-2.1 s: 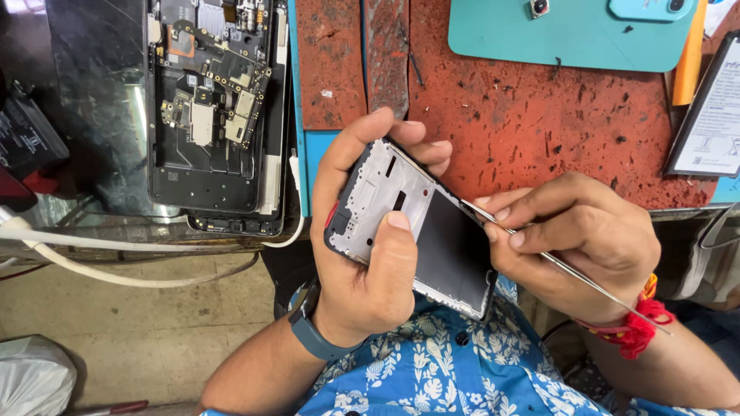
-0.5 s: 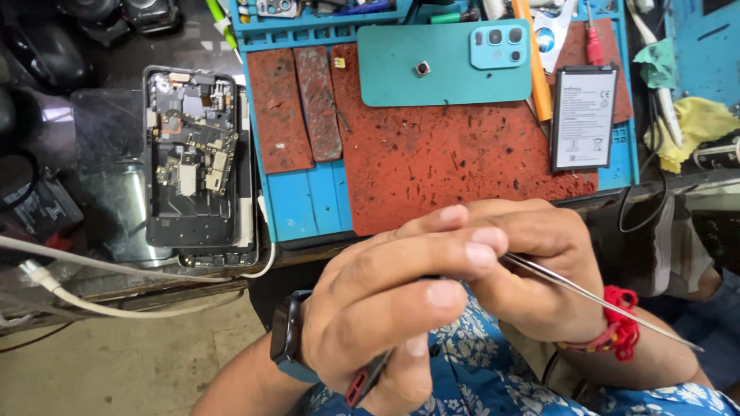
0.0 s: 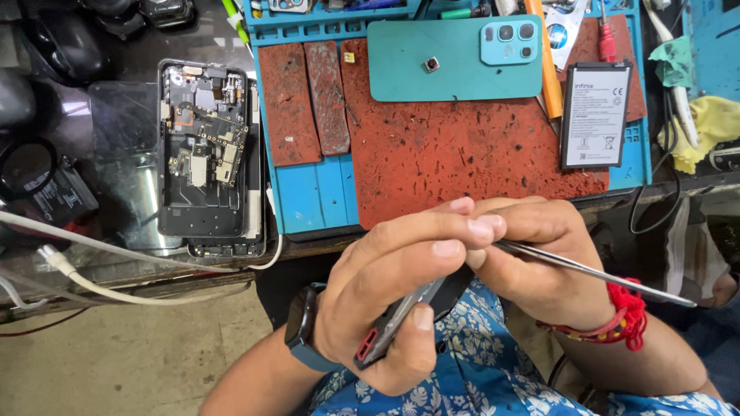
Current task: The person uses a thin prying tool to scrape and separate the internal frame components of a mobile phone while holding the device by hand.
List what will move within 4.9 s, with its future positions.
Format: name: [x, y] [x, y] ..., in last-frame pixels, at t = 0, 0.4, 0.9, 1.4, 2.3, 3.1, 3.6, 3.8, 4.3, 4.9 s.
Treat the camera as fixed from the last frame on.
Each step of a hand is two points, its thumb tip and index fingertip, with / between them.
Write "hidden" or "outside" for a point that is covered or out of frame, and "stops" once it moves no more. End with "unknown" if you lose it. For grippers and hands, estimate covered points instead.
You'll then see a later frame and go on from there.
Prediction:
black and silver phone frame: [419, 303] [413, 284] [406, 266] [410, 268] [403, 270] [398, 262] [381, 243] [370, 234] [370, 236] [375, 228]
metal tweezers: [590, 270] [579, 260] [551, 224] [559, 241] [553, 248] [542, 255] [570, 242] [549, 250] [482, 252] [493, 247]
left hand: [420, 299]/[449, 241] [412, 292]/[429, 215] [394, 268]/[404, 192] [399, 266]/[411, 195] [387, 264]/[402, 190] [369, 248]/[379, 177] [351, 225]/[347, 160] [343, 221]/[332, 157] [346, 222]/[336, 162] [349, 210]/[336, 152]
right hand: [473, 255]/[462, 242] [479, 248]/[454, 226] [468, 236]/[438, 220] [461, 235]/[440, 218] [462, 251]/[448, 240] [480, 251]/[447, 230] [549, 202]/[504, 198] [509, 212]/[492, 223] [436, 226]/[440, 217] [439, 227]/[462, 226]

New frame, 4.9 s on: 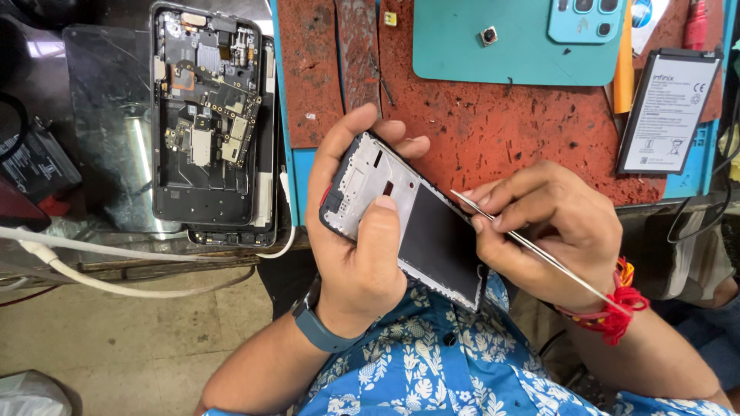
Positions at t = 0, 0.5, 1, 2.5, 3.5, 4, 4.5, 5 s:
black and silver phone frame: [409, 222] [410, 221] [410, 221] [409, 225] [410, 223] [412, 226] [408, 228] [401, 206]
metal tweezers: [541, 252] [520, 263] [520, 261] [527, 251] [518, 251] [519, 231] [483, 235] [459, 228]
left hand: [380, 199]/[367, 124] [384, 197]/[369, 125] [383, 199]/[368, 126] [384, 207]/[372, 129] [382, 207]/[373, 127] [387, 209]/[375, 129] [384, 214]/[375, 132] [385, 218]/[379, 133]
right hand: [476, 220]/[508, 224] [460, 226]/[486, 229] [457, 223]/[483, 227] [465, 215]/[489, 212] [452, 209]/[488, 221] [448, 195]/[484, 206] [427, 188]/[427, 170] [427, 187]/[439, 184]

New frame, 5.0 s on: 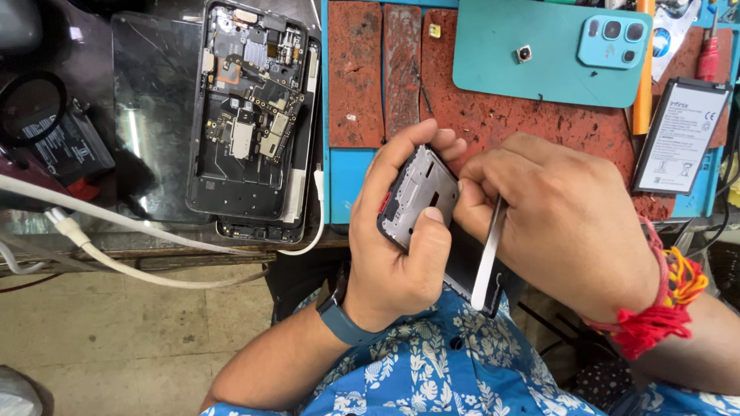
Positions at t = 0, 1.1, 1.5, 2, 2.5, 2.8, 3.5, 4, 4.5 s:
black and silver phone frame: [441, 208] [453, 225] stops
metal tweezers: [494, 233] [595, 250] [564, 237] [564, 241] [565, 256] [518, 224] [517, 238] [519, 236] [589, 254]
left hand: [423, 219]/[426, 136] [432, 217]/[431, 139] [433, 218]/[431, 141] [435, 213]/[434, 138] [434, 216]/[437, 134] [437, 216]/[438, 138] [438, 221]/[443, 145] [438, 221]/[442, 144] [436, 219]/[427, 126]
right hand: [464, 192]/[477, 190] [533, 193]/[533, 203] [505, 205]/[524, 201] [489, 210]/[526, 219] [510, 172]/[520, 179] [469, 187]/[473, 169] [486, 190]/[474, 181] [474, 190]/[476, 183] [500, 171]/[506, 159]

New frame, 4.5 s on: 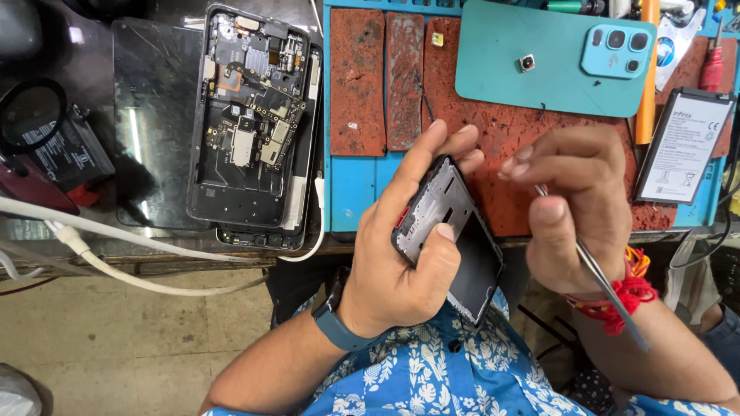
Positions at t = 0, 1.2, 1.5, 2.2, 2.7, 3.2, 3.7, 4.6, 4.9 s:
metal tweezers: [592, 266] [522, 237] [597, 237] [650, 218] [617, 177] [612, 167] [617, 162] [595, 234] [590, 234]
left hand: [438, 228]/[431, 135] [433, 235]/[437, 133] [436, 235]/[444, 131] [442, 230]/[444, 131] [438, 242]/[450, 143] [443, 243]/[453, 145] [443, 243]/[454, 145] [442, 249]/[452, 149] [444, 250]/[452, 154]
right hand: [503, 180]/[510, 168] [457, 179]/[468, 158] [488, 155]/[482, 142] [531, 162]/[527, 171] [476, 171]/[468, 173] [481, 177]/[471, 172] [488, 183]/[473, 172] [484, 187]/[492, 178] [488, 181]/[496, 167]

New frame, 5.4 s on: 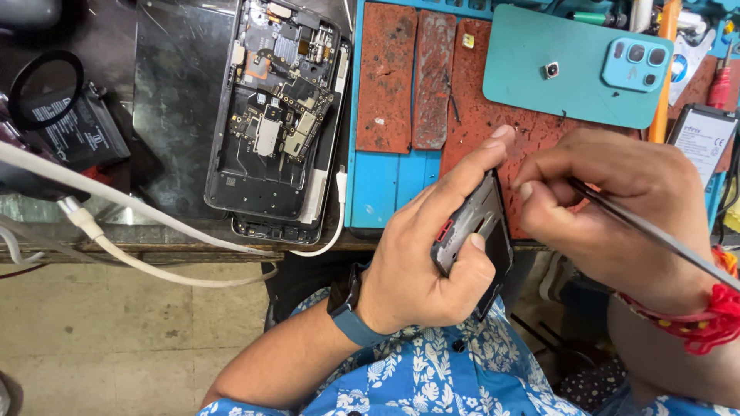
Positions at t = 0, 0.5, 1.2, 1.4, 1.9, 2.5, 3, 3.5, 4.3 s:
metal tweezers: [650, 230] [685, 231] [676, 256] [629, 260] [596, 261] [642, 270] [698, 250] [632, 278] [649, 256]
right hand: [531, 186]/[532, 180] [599, 228]/[590, 225] [556, 206]/[547, 192] [514, 197]/[513, 179] [514, 198]/[517, 185] [528, 195]/[530, 188] [591, 221]/[585, 221] [517, 210]/[515, 192] [530, 211]/[528, 202]

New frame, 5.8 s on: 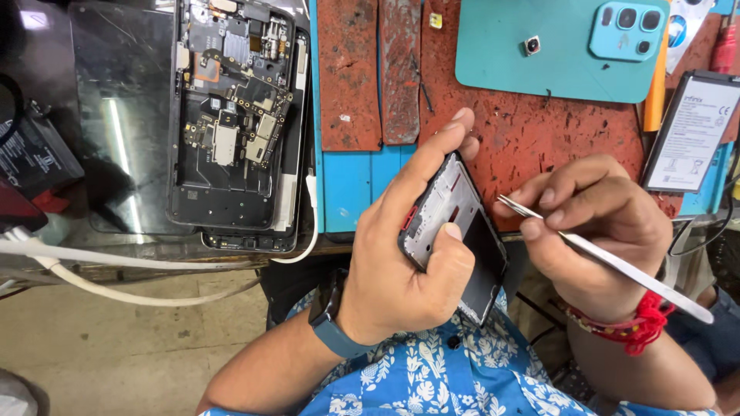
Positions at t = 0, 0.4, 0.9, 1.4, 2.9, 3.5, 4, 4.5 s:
metal tweezers: [604, 257] [588, 255] [579, 255] [582, 258] [568, 257] [564, 269] [565, 272] [591, 276]
right hand: [531, 220]/[556, 222] [515, 225]/[550, 227] [498, 219]/[535, 230] [508, 221]/[548, 227] [492, 211]/[536, 226] [492, 222]/[532, 237] [490, 222]/[531, 237] [502, 218]/[537, 235]

